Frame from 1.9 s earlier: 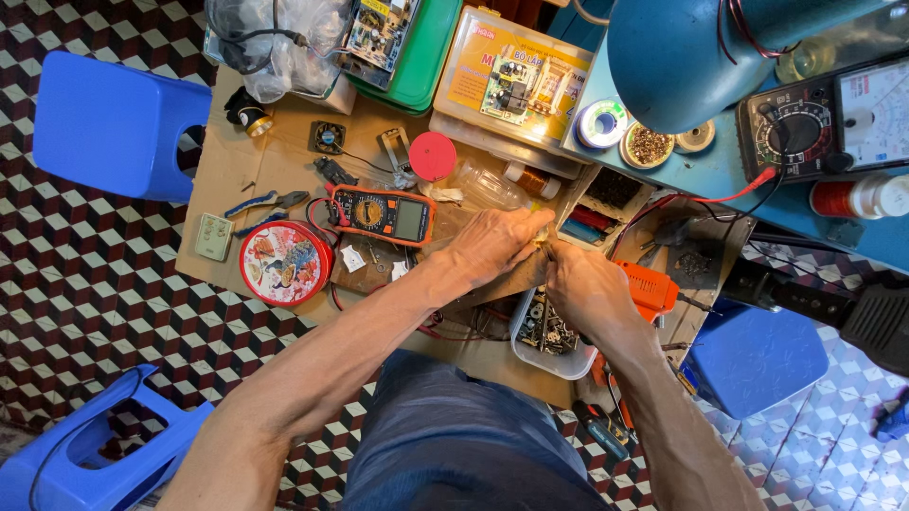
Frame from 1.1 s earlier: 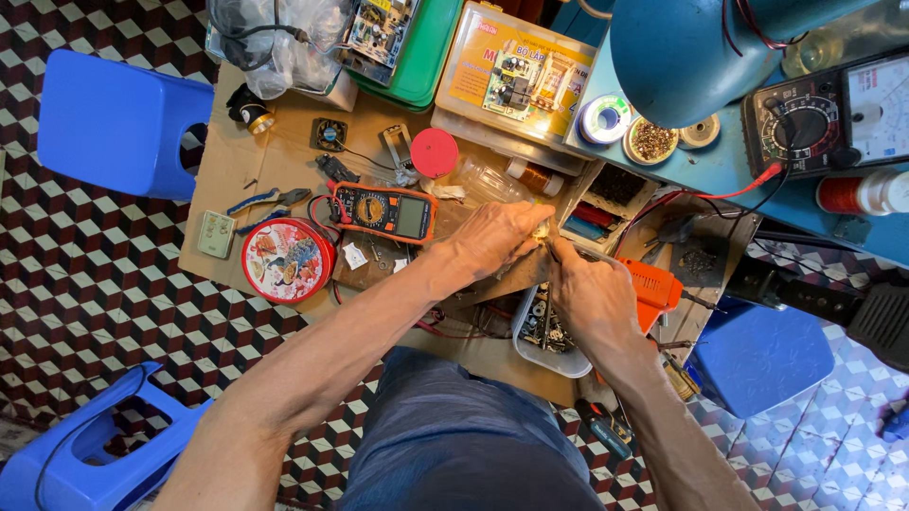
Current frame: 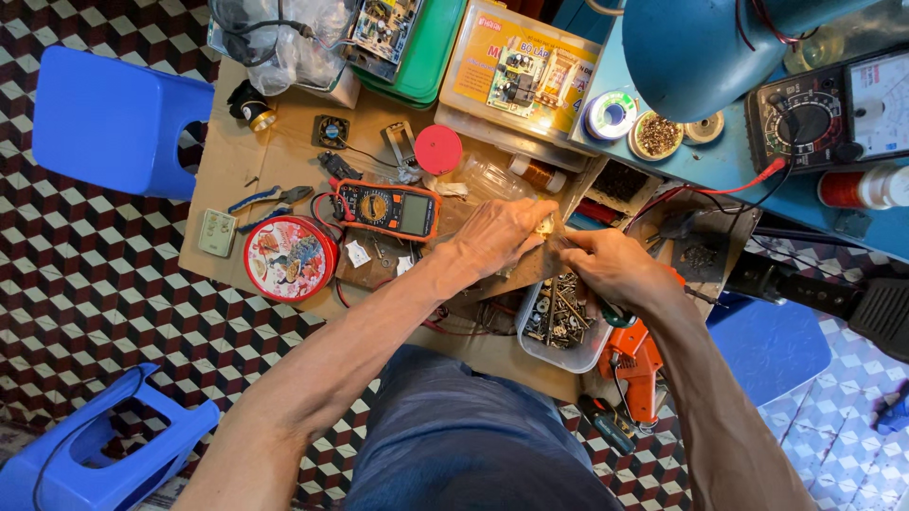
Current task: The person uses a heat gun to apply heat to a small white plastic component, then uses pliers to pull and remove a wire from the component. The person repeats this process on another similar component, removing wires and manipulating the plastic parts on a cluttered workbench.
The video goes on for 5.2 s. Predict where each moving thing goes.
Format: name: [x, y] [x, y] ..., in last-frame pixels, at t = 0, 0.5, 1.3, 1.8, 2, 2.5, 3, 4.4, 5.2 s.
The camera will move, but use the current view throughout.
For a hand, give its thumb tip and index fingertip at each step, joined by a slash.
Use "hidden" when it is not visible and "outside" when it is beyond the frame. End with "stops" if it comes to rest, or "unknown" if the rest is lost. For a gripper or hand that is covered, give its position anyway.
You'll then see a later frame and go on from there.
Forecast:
small white plastic component with brass contacts: [544, 226] [562, 214] [579, 206] [558, 196] [555, 197] [542, 195] [542, 211] [540, 216] [516, 221]
green utility knife: [596, 288] [597, 256] [625, 212] [595, 228] [593, 228] [574, 230] [576, 247] [591, 247] [552, 255]
left hand: [540, 238]/[549, 208] [578, 239]/[556, 187] [573, 207]/[567, 193] [560, 196]/[547, 192] [558, 196]/[547, 194] [543, 202]/[535, 194] [540, 215]/[536, 205] [531, 214]/[539, 208] [521, 213]/[510, 208]
right hand: [563, 249]/[552, 245] [589, 235]/[581, 226] [616, 193]/[603, 179] [590, 238]/[594, 197] [585, 234]/[586, 193] [574, 234]/[573, 204] [573, 249]/[562, 219] [598, 240]/[585, 218] [565, 253]/[552, 246]

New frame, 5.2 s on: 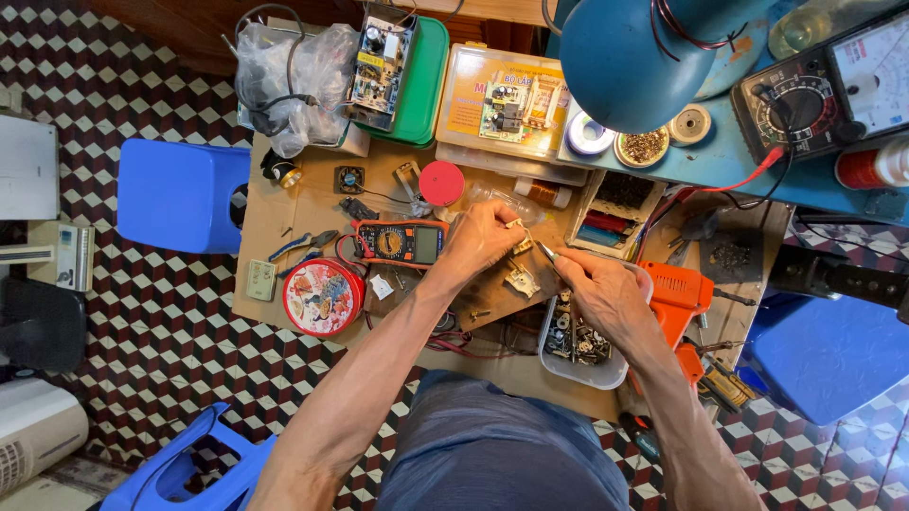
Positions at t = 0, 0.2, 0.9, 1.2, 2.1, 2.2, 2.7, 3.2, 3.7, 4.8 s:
left hand: [522, 228]/[513, 224] [527, 229]/[517, 221] [528, 225]/[522, 214] [528, 223]/[522, 212] [528, 219]/[523, 202] stops
right hand: [566, 261]/[556, 256] [567, 262]/[557, 255] [562, 252]/[549, 266] [560, 247]/[552, 273] [558, 234]/[559, 267] [562, 238]/[562, 269] [566, 239]/[558, 259] [556, 244]/[556, 269] [554, 240]/[557, 265] [551, 239]/[557, 260]

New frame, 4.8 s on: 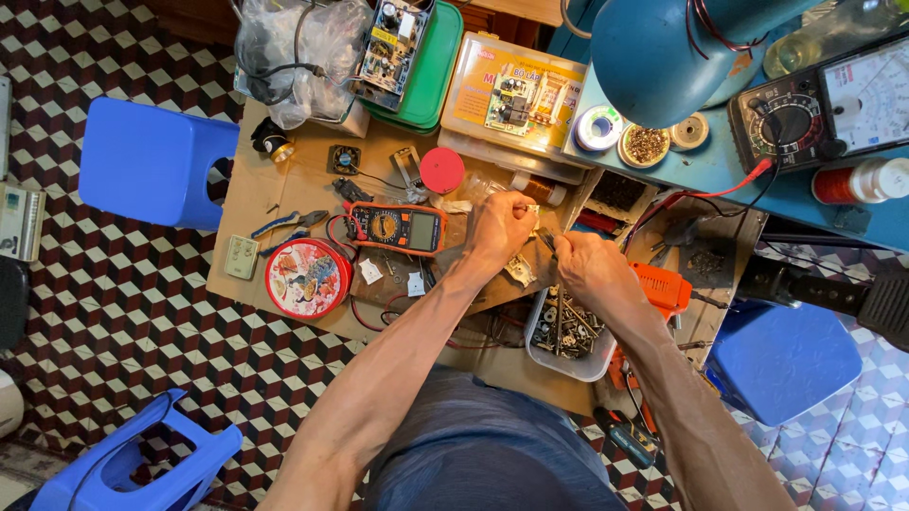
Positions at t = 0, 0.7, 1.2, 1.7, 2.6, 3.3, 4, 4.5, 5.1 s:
small white plastic component with brass contacts: [533, 220] [536, 217] [538, 221] [536, 222] [521, 220] [528, 188] [543, 164] stops
green utility knife: [551, 246] [552, 245] [551, 245] [556, 252] [571, 290] [551, 224] [565, 195] [561, 194] [560, 202]
left hand: [532, 212]/[532, 201] [534, 207]/[534, 197] [536, 214]/[535, 202] [539, 218]/[536, 203] [521, 214]/[521, 202] [522, 185]/[527, 170] [528, 168]/[543, 152] [525, 167]/[539, 150] [520, 167]/[539, 152]
right hand: [560, 232]/[562, 254] [561, 237]/[559, 248] [561, 238]/[564, 256] [563, 235]/[565, 265] [585, 254]/[561, 268] [545, 231]/[545, 198] [555, 195]/[554, 161] [555, 198]/[553, 160] [552, 207]/[558, 160]

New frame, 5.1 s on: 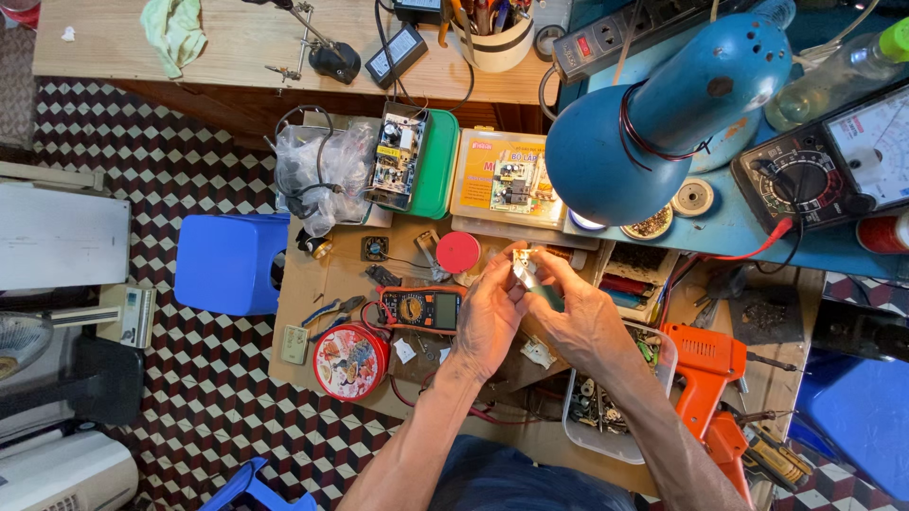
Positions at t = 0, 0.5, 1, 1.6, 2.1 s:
small white plastic component with brass contacts: [521, 263] [527, 271] [527, 316] stops
green utility knife: [545, 291] [543, 294] [582, 336] [561, 333] [556, 330]
left hand: [502, 263]/[520, 245] [510, 275]/[528, 256] [523, 309]/[520, 302] stops
right hand: [536, 298]/[540, 250] [542, 297]/[542, 266] [573, 333]/[570, 319] [564, 334]/[560, 337] [562, 331]/[562, 338]

